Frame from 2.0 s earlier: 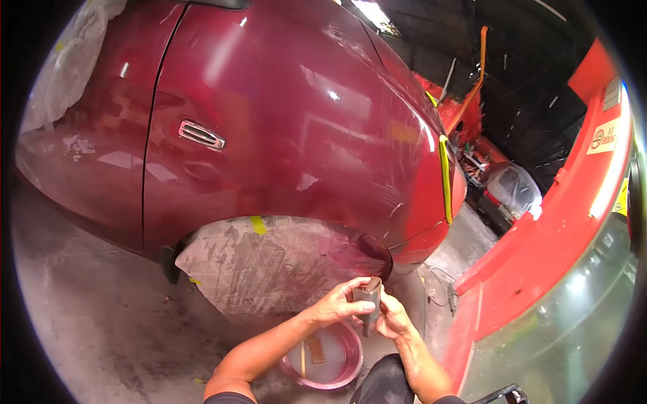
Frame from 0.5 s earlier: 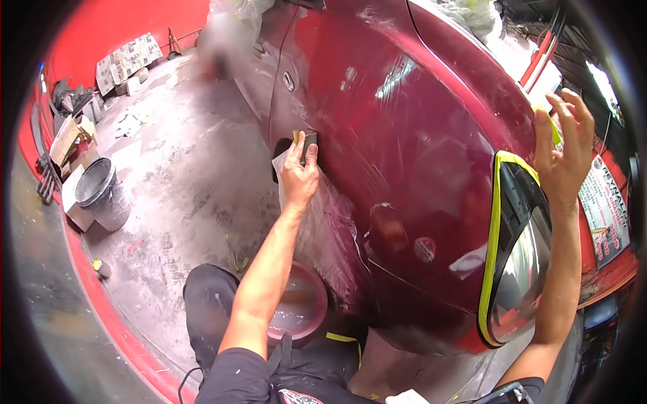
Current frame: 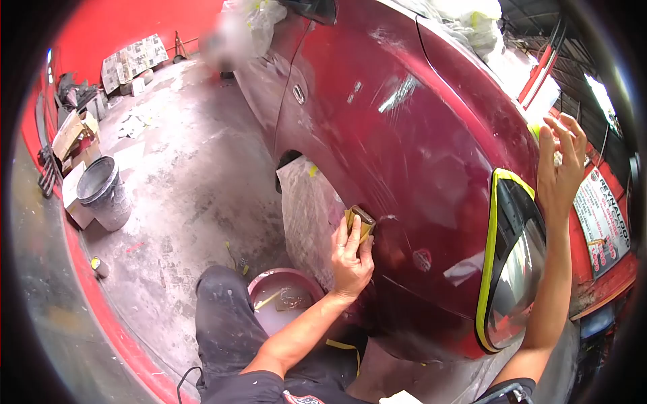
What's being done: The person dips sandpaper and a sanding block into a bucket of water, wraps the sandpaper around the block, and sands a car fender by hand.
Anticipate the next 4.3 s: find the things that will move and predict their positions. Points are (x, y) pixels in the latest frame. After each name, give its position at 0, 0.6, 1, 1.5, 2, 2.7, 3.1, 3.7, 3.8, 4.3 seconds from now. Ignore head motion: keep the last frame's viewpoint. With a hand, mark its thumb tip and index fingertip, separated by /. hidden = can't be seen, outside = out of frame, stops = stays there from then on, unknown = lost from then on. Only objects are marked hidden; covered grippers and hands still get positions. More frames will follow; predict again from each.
sandpaper with sanding block: (359, 222) (304, 150) (311, 150) (364, 204) (318, 143) (321, 139) (310, 133) (328, 179) (303, 148) (339, 188)
left hand: (363, 228)/(353, 206) (323, 160)/(311, 153) (330, 160)/(317, 148) (364, 209)/(356, 184) (338, 155)/(323, 138) (340, 154)/(326, 138) (328, 139)/(314, 129) (335, 179)/(322, 165) (317, 154)/(308, 147) (342, 184)/(328, 169)
right hand: (544, 125)/(547, 115) (532, 123)/(535, 115) (514, 130)/(517, 129) (499, 133)/(504, 125) (505, 145)/(511, 137) (499, 136)/(507, 130) (500, 133)/(508, 127) (495, 131)/(503, 121) stops

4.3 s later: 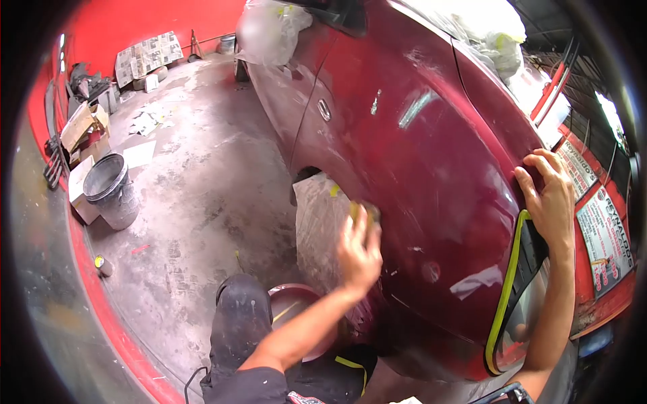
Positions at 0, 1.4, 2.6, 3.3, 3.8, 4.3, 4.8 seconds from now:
sandpaper with sanding block: (364, 214) (326, 171) (313, 151) (307, 154) (339, 183) (316, 155) (335, 176)
left hand: (367, 211)/(353, 194) (330, 169)/(318, 158) (324, 150)/(314, 144) (324, 157)/(317, 155) (344, 184)/(334, 169) (331, 158)/(323, 151) (349, 185)/(338, 170)
right hand: (522, 169)/(529, 160) (514, 169)/(521, 159) stops

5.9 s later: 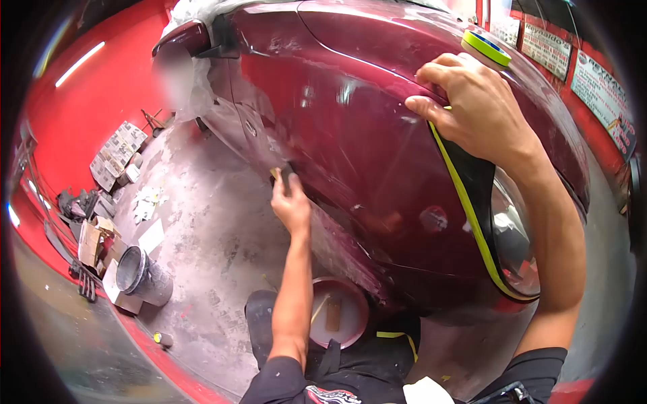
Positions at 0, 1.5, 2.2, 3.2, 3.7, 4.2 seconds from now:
sandpaper with sanding block: (283, 177) (278, 176) (280, 183) (316, 204) (307, 182) (269, 160)
left hand: (305, 181)/(293, 170) (294, 178)/(294, 176) (293, 180)/(294, 177) (312, 196)/(296, 182) (310, 187)/(291, 171) (285, 163)/(269, 154)
right hand: (418, 99)/(430, 85) (416, 115)/(426, 93) (419, 119)/(428, 94) (399, 121)/(404, 99) (396, 122)/(396, 95) (396, 121)/(398, 94)

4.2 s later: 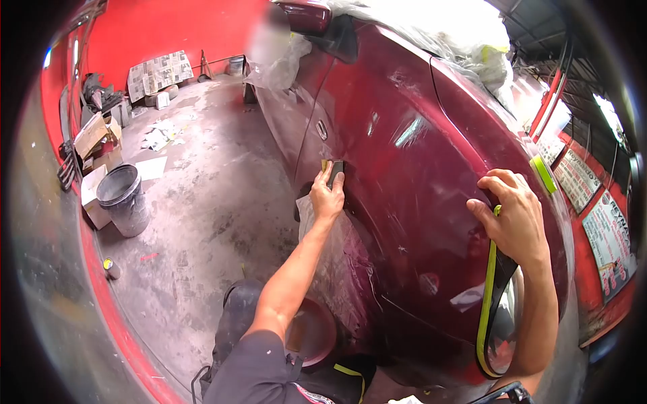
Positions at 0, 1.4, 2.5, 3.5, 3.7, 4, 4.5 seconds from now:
sandpaper with sanding block: (333, 170) (340, 201) (374, 246) (336, 169) (409, 264) (371, 195) (420, 264)
left hand: (346, 181)/(335, 164) (346, 201)/(335, 185) (368, 242)/(367, 221) (349, 175)/(339, 163) (387, 243)/(393, 226) (379, 213)/(376, 192) (419, 255)/(427, 234)
right hand: (477, 202)/(486, 184) (475, 201)/(486, 180) (475, 197)/(484, 177) (480, 199)/(489, 182) (478, 203)/(490, 184) (482, 194)/(493, 178) (511, 173)/(515, 177)

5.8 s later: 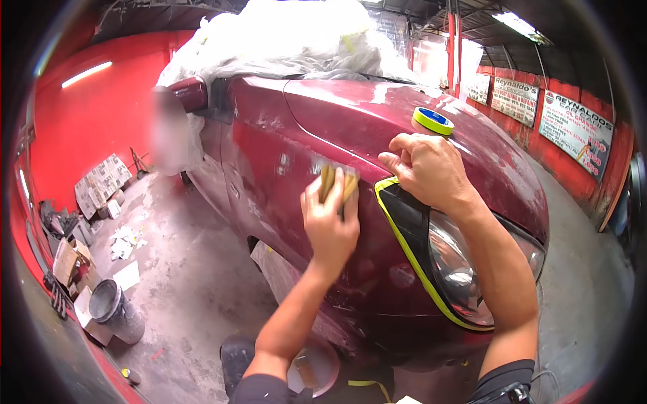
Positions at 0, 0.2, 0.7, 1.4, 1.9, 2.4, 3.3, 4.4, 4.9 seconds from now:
sandpaper with sanding block: (339, 184) (354, 262) (353, 181) (351, 177) (360, 244) (346, 174) (354, 271) (359, 225) (375, 272)
left hand: (355, 204)/(344, 180) (366, 259)/(359, 237) (374, 197)/(361, 176) (369, 189)/(358, 169) (373, 235)/(365, 212) (366, 191)/(353, 169) (349, 255)/(346, 236) (361, 240)/(362, 226) (363, 262)/(369, 254)

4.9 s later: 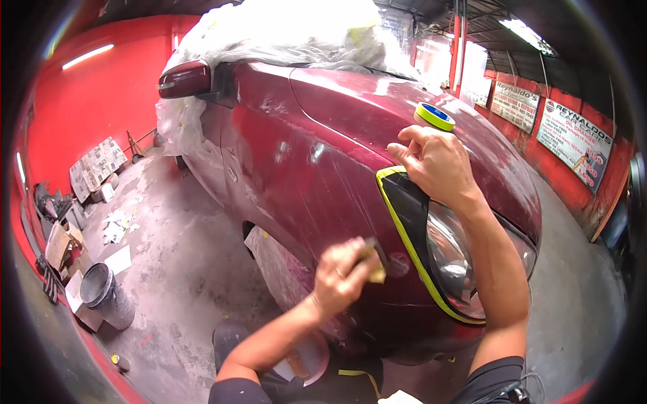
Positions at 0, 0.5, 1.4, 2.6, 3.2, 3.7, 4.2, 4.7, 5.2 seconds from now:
sandpaper with sanding block: (372, 261) (368, 275) (298, 349) (294, 348) (307, 343) (303, 338) (341, 341) (357, 351) (363, 365)
strip of yellow masking tape: (358, 373) (358, 373) (358, 373) (358, 373) (358, 373) (358, 373) (358, 373) (294, 399) (307, 379)
left hand: (361, 250)/(367, 242) (360, 288)/(369, 268) (307, 349)/(308, 348) (308, 341)/(319, 334) (300, 339)/(308, 331) (298, 330)/(303, 329) (303, 362)/(315, 366) (304, 394)/(304, 399) (361, 379)/(369, 376)
right hand: (392, 146)/(404, 137) (410, 122)/(422, 112) (290, 349)/(299, 347) (300, 348)/(303, 352) (309, 342)/(323, 344) (294, 343)/(328, 343) (333, 345)/(354, 341) (347, 356)/(373, 355) (353, 371)/(379, 371)

